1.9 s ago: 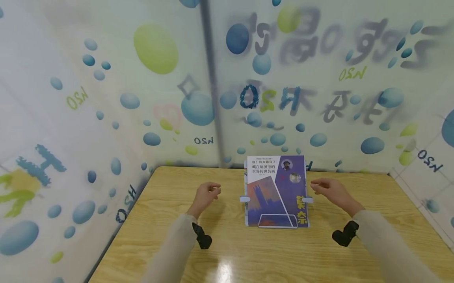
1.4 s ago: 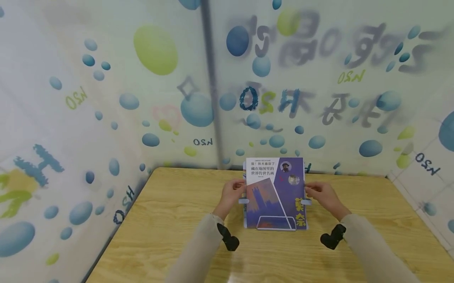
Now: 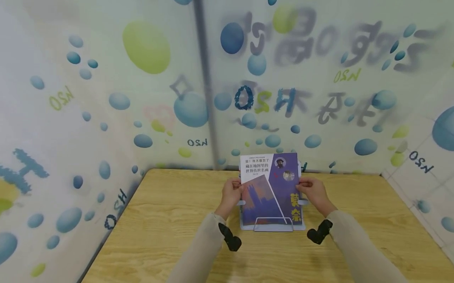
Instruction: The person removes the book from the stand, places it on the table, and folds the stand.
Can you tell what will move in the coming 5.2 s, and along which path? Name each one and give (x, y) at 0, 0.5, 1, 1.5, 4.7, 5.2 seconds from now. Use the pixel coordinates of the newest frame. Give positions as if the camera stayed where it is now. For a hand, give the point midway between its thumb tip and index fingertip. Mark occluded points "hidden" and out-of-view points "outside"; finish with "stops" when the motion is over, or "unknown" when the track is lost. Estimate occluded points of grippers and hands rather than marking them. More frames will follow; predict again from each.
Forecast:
purple and white book: (270, 189) (271, 181) (277, 169) (298, 171) (374, 258) (374, 255)
left hand: (239, 184) (238, 178) (241, 165) (258, 170) (325, 246) (314, 244)
right hand: (294, 183) (295, 178) (303, 167) (328, 169) unknown

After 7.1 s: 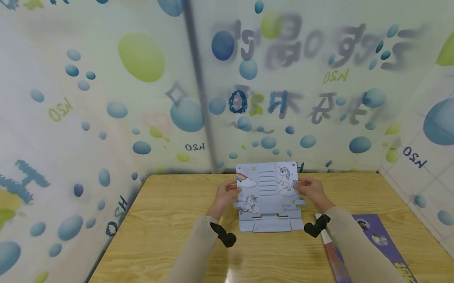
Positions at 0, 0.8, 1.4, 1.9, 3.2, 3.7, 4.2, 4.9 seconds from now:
light blue unicorn book stand: (268, 197) (265, 199) (259, 207) (253, 212) (254, 214) stops
left hand: (235, 185) (235, 190) (233, 205) (234, 216) (234, 222) (234, 222) (234, 222) (244, 232)
right hand: (292, 182) (289, 183) (275, 180) (264, 179) (283, 198) (277, 217) (273, 219) (274, 213)

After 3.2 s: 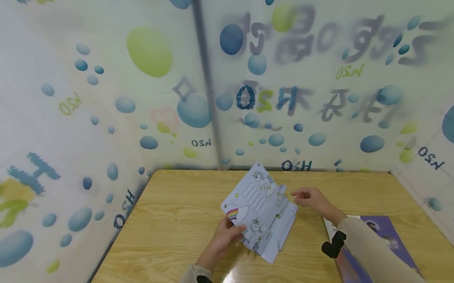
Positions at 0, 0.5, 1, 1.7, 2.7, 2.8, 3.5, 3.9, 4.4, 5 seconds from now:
left hand: (239, 220) (240, 220) (240, 219) (250, 230) (261, 232) (260, 232) (228, 194) (232, 185) (237, 182) (239, 179)
right hand: (290, 197) (284, 216) (280, 217) (280, 212) (282, 208) (283, 210) (268, 232) (250, 239) stops

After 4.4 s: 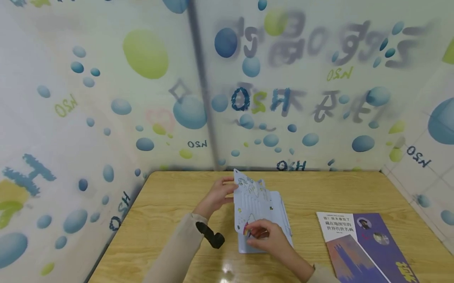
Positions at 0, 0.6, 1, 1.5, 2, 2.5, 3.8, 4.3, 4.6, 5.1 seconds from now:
light blue unicorn book stand: (258, 211) (259, 210) (258, 210) (256, 211) (255, 211) (255, 212) (270, 212) stops
left hand: (233, 182) (234, 179) (234, 180) (232, 181) (231, 182) (232, 191) (258, 182) (235, 218) (243, 219) (256, 223)
right hand: (243, 235) (245, 235) (244, 235) (246, 236) (246, 236) (251, 236) (275, 227) stops

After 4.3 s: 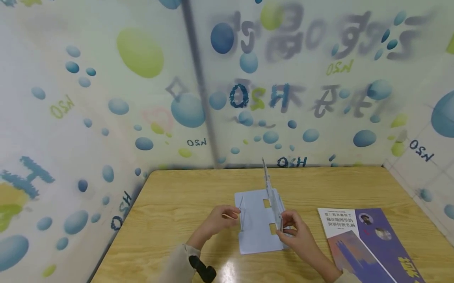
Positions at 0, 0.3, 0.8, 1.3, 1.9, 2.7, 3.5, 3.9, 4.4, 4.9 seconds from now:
light blue unicorn book stand: (268, 212) (269, 212) (270, 211) (269, 210) (269, 211) (262, 208) (255, 209) (251, 212) (251, 218) (251, 219)
left hand: (235, 216) (243, 217) (257, 221) (258, 224) (260, 201) (249, 176) (232, 186) (221, 198) (215, 214) (216, 217)
right hand: (275, 224) (275, 225) (274, 224) (274, 224) (272, 225) (265, 227) (253, 233) (244, 239) (239, 247) (238, 250)

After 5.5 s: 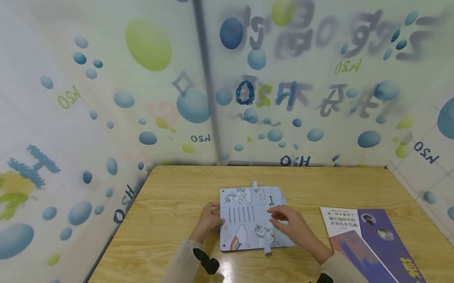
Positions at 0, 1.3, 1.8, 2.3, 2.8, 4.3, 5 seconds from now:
left hand: (219, 214) (219, 214) (219, 213) (219, 214) (219, 213) (241, 182) (250, 182)
right hand: (265, 217) (287, 223) (286, 223) (281, 225) (280, 228) (271, 258) (265, 254)

